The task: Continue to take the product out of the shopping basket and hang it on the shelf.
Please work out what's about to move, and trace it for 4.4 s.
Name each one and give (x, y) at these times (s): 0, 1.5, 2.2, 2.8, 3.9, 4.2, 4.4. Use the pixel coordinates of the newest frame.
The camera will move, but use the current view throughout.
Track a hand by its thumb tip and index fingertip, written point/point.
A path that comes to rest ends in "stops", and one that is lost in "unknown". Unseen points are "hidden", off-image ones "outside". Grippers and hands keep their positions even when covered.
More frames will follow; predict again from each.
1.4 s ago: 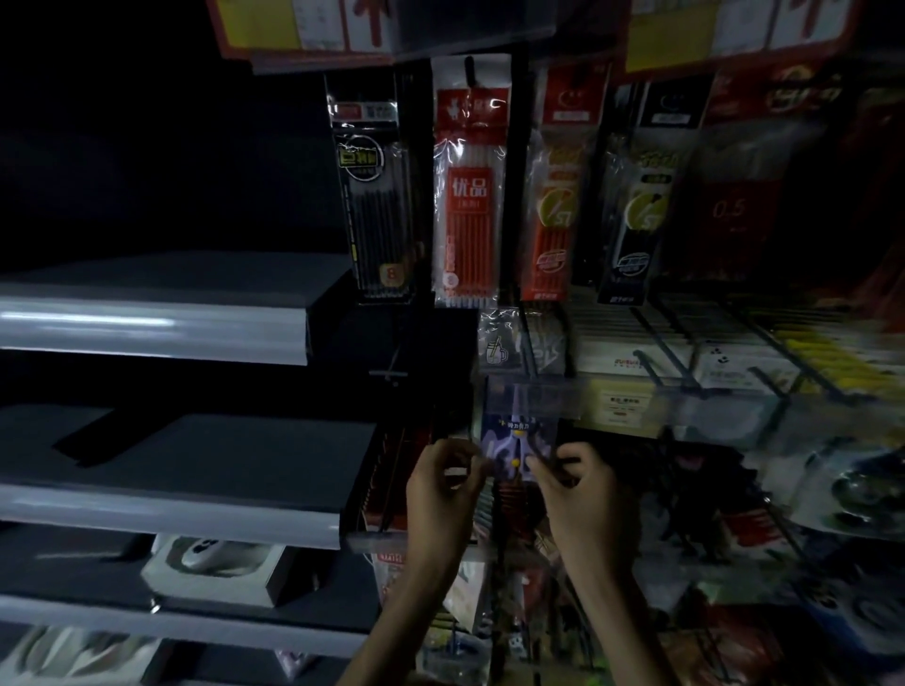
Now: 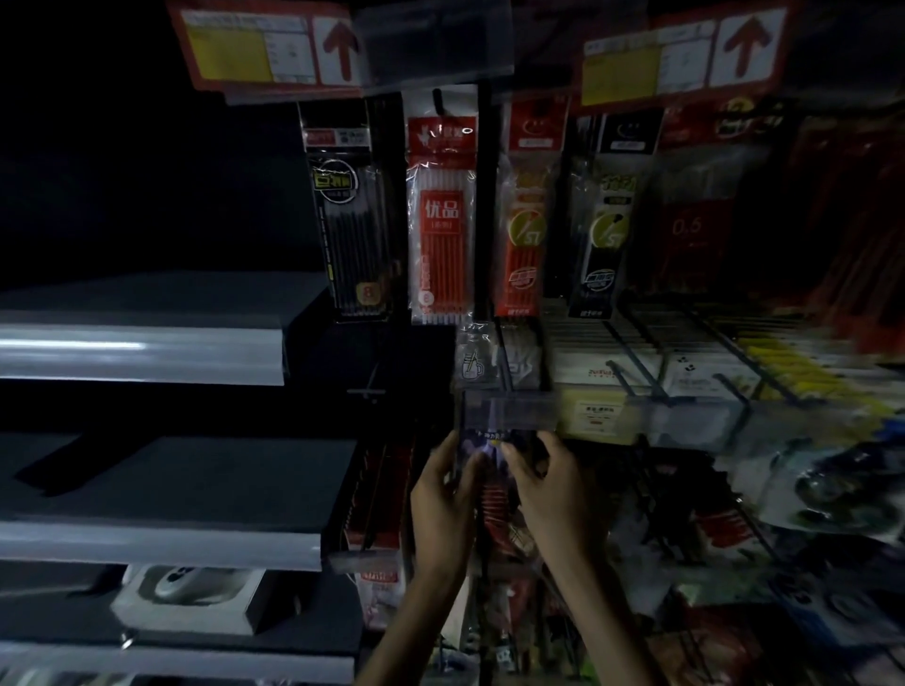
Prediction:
pink scissors pack: hidden (544, 596) (507, 592) (542, 551) (516, 477) (510, 474) (509, 470)
clear plastic price label holder: (509, 413) (509, 413) (509, 413) (509, 413) (522, 377) stops
left hand: (478, 452)/(467, 430) (500, 658)/(512, 614) (457, 560)/(465, 548) (474, 444)/(474, 426) (479, 428)/(493, 384) stops
right hand: (502, 432)/(528, 432) (601, 502)/(566, 509) (513, 516)/(510, 505) (554, 491)/(553, 485) (529, 406)/(527, 408) stops

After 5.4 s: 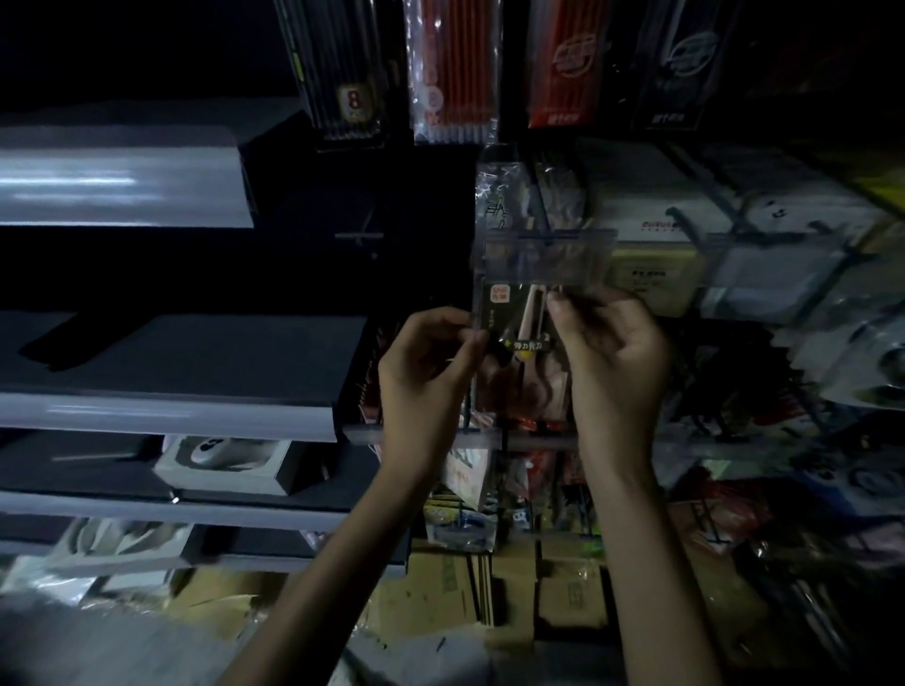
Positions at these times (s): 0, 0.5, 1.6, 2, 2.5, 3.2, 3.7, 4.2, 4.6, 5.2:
pink scissors pack: (523, 339) (532, 335) (532, 298) (525, 298) (526, 301) (450, 313) hidden hidden hidden hidden
left hand: (477, 339)/(472, 329) (486, 341)/(477, 343) (500, 332)/(483, 298) (497, 333)/(475, 307) (491, 345)/(476, 325) (272, 467)/(265, 449) outside outside unknown
right hand: (558, 301)/(573, 293) (556, 342)/(581, 324) (533, 341)/(578, 300) (531, 337)/(572, 301) (532, 332)/(577, 300) (313, 446)/(322, 428) outside outside outside outside

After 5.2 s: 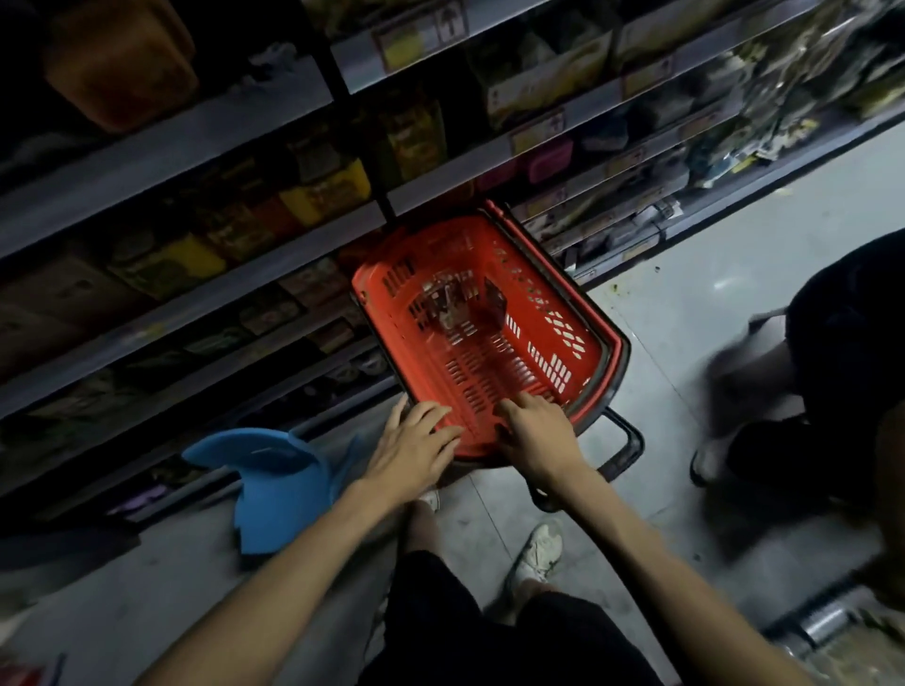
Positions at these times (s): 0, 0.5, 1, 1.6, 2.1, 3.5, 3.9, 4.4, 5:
purple scissors pack: (493, 300) (493, 300) (493, 300) (493, 300) (490, 295) (433, 306) (440, 296) (447, 307) (496, 356)
green scissors pack: (445, 306) (445, 306) (442, 301) (476, 311) (470, 292) (424, 328) (425, 313) (438, 318) (497, 363)
left hand: (457, 446)/(458, 435) (421, 329)/(408, 334) (419, 329)/(403, 332) (419, 327)/(406, 332) (419, 327)/(406, 332) (417, 327)/(404, 330) (416, 326)/(404, 330) (417, 327)/(404, 332) (422, 327)/(412, 336)
right hand: (501, 434)/(504, 418) (449, 339)/(469, 336) (435, 310)/(452, 301) (477, 331)/(483, 317) (464, 312)/(475, 297) (434, 338)/(426, 332) (427, 313)/(427, 313) (436, 325)/(442, 331) (493, 356)/(516, 333)

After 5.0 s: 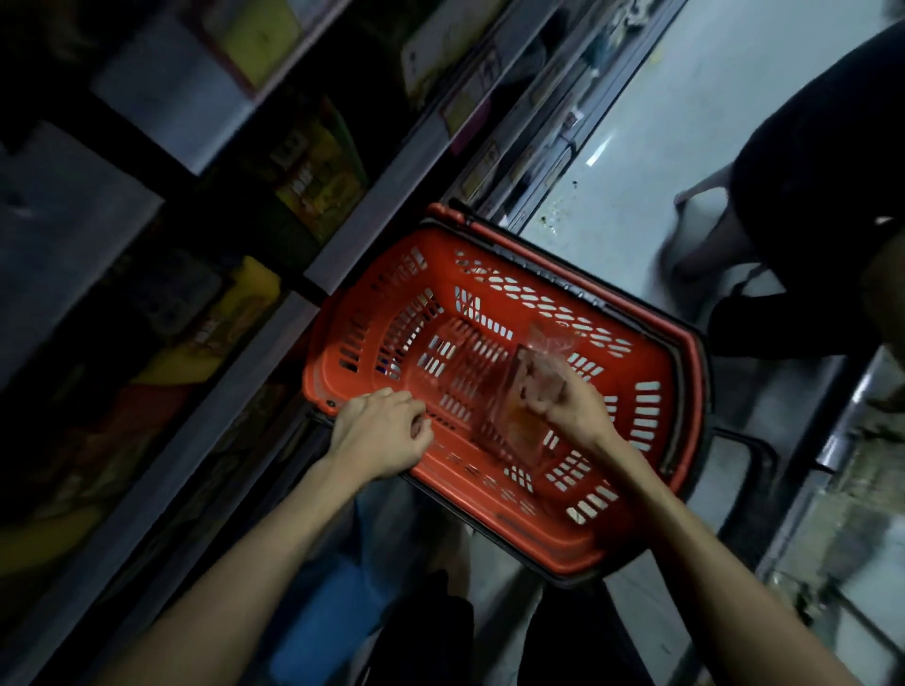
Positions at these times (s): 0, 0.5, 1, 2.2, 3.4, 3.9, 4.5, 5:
purple scissors pack: (520, 396) (514, 378) (553, 288) (601, 495) outside outside hidden hidden
green scissors pack: (529, 407) (570, 419) (656, 374) (693, 521) outside hidden hidden hidden
left hand: (428, 417)/(414, 425) (492, 355)/(505, 378) (543, 319)/(561, 309) (645, 452)/(633, 431) outside outside unknown
right hand: (524, 404)/(533, 360) (566, 423)/(569, 350) (663, 365)/(668, 297) (659, 458)/(705, 426) outside unknown

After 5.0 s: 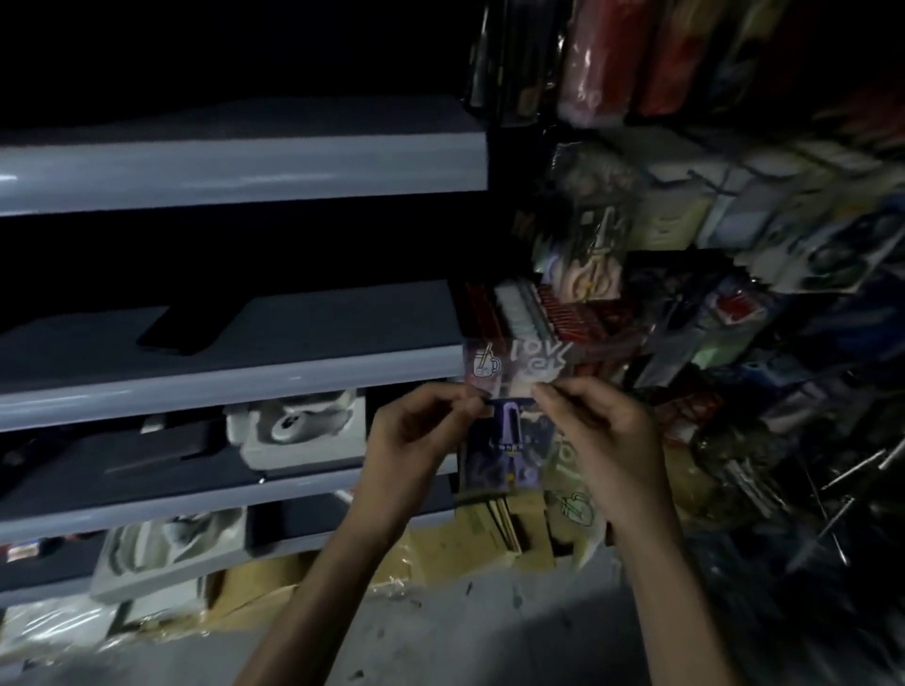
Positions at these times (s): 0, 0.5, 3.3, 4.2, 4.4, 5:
purple scissors pack: (508, 436) (554, 373) (636, 261) (639, 265) (640, 267) (636, 273)
green scissors pack: (571, 495) (610, 423) (661, 296) (656, 307) stops
left hand: (466, 405)/(475, 405) (521, 318)/(535, 317) (650, 222)/(645, 180) (647, 221)/(640, 181) (649, 219)/(642, 181) (639, 234)/(643, 195)
right hand: (540, 393)/(534, 399) (595, 320)/(588, 319) (658, 205)/(644, 216) (654, 214)/(643, 222) (656, 212)/(647, 223) (647, 217)/(638, 227)

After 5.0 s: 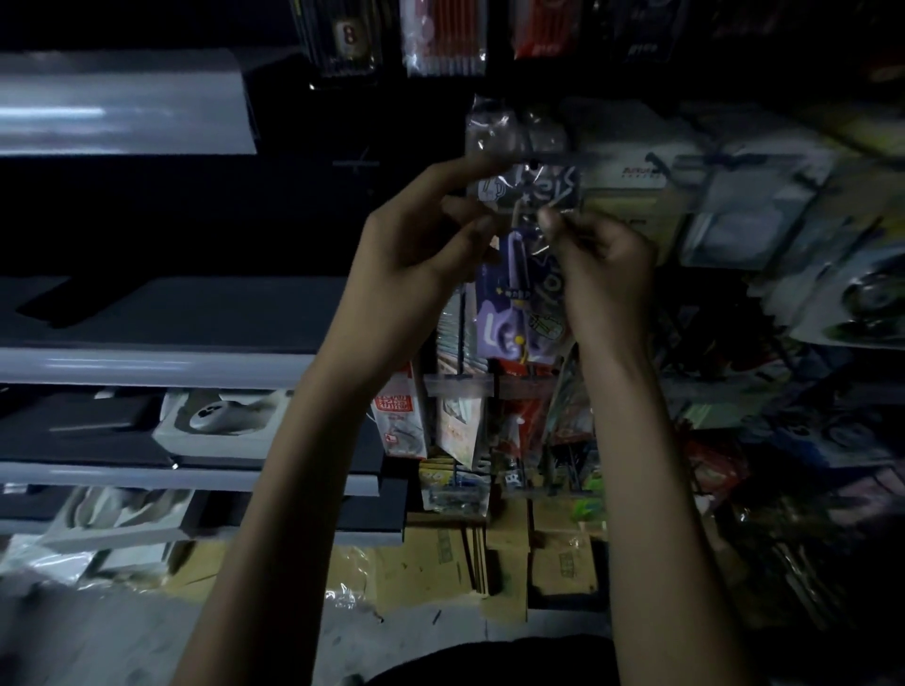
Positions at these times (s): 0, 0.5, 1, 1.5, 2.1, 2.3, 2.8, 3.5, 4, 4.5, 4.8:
purple scissors pack: (512, 287) (518, 257) (499, 255) (503, 233) (508, 237) (513, 231) (504, 230) (512, 232) (507, 241) stops
green scissors pack: (560, 339) (572, 326) (554, 328) (537, 330) hidden hidden hidden hidden (582, 401) (558, 380) (537, 367)
clear plastic price label holder: (537, 149) (523, 191) stops
left hand: (481, 229)/(494, 173) (463, 282)/(470, 268) (462, 283)/(456, 284) (478, 253)/(472, 260) (488, 272)/(461, 242) (491, 283)/(477, 243) (482, 272)/(467, 250) (501, 263)/(476, 247) (488, 299)/(469, 259) (507, 405)/(528, 374) (508, 385)/(514, 377)
right hand: (548, 212)/(543, 225) (548, 212)/(539, 243) (528, 261)/(541, 278) (533, 229)/(546, 260) (514, 261)/(553, 265) (510, 271)/(536, 291) (500, 272)/(529, 291) (514, 261)/(536, 272) (640, 258)/(595, 282) (637, 312)/(621, 321) (663, 306)/(600, 300)

